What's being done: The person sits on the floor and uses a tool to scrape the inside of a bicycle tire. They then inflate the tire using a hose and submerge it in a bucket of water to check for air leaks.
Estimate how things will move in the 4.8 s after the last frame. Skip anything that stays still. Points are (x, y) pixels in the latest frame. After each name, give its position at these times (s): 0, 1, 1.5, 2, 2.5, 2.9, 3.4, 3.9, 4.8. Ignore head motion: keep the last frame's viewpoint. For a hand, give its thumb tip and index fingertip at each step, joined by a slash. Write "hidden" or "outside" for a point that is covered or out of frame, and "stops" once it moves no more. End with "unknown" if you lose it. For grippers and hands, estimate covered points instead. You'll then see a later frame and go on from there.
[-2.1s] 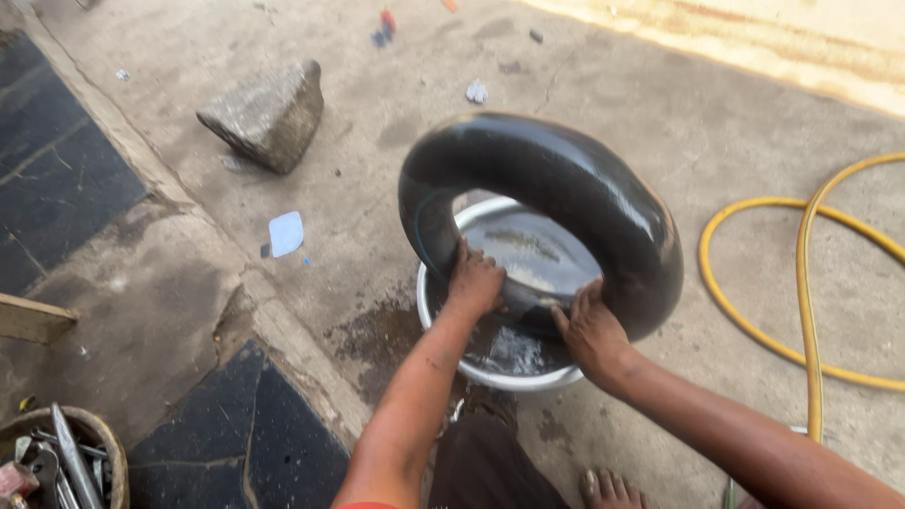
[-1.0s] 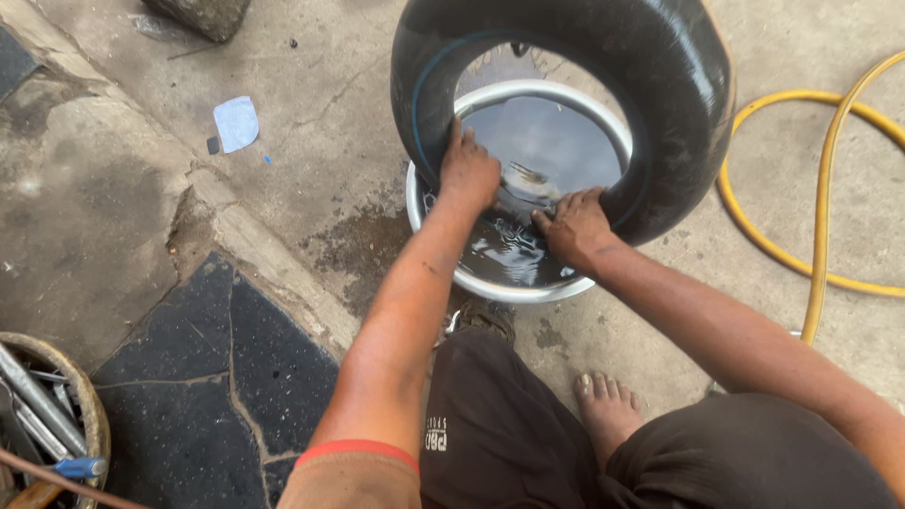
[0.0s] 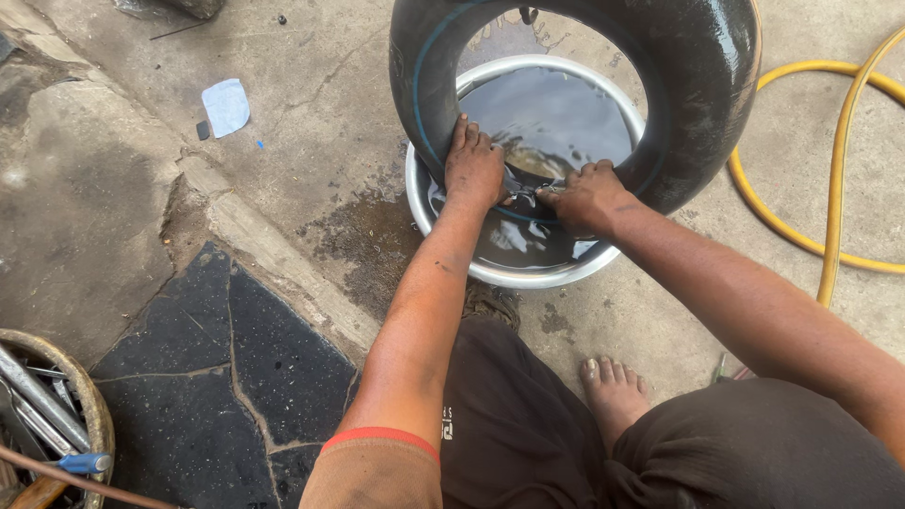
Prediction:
black rubber inner tube: (658, 57) (660, 59) (661, 58) (659, 62) (635, 60) (637, 65) stops
left hand: (503, 197)/(489, 156) (497, 187)/(486, 158) (497, 182)/(488, 157) (499, 193)/(488, 157) (514, 208)/(506, 149) (526, 217)/(517, 169) (487, 169)/(483, 144) (486, 166)/(488, 144) (487, 175)/(486, 151)

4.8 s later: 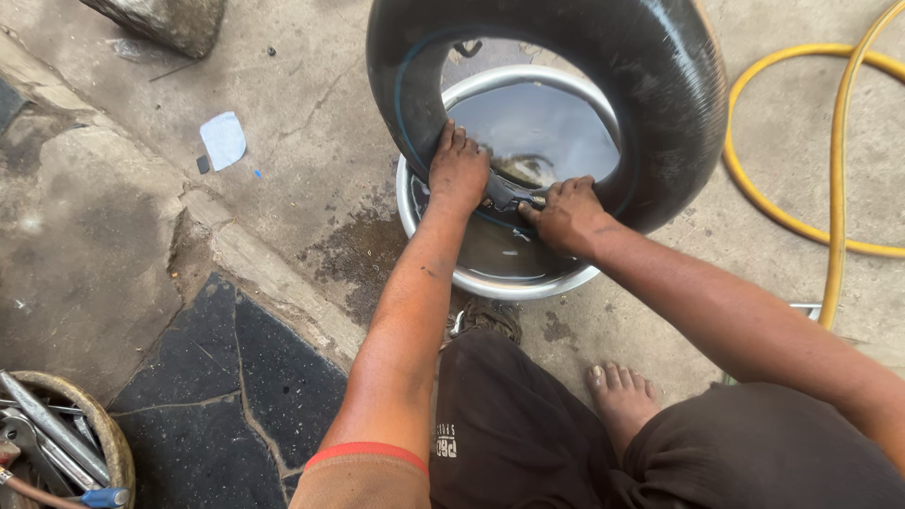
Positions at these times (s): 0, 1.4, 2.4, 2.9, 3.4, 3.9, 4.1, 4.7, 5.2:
black rubber inner tube: (617, 68) (620, 64) (604, 51) (601, 61) (613, 66) (619, 61) stops
left hand: (481, 185)/(478, 162) (483, 169)/(480, 153) (522, 214)/(513, 171) (482, 189)/(479, 157) (485, 185)/(486, 159) (484, 177)/(486, 162) (487, 193)/(486, 163) (494, 177)/(495, 168) (496, 186)/(493, 169)

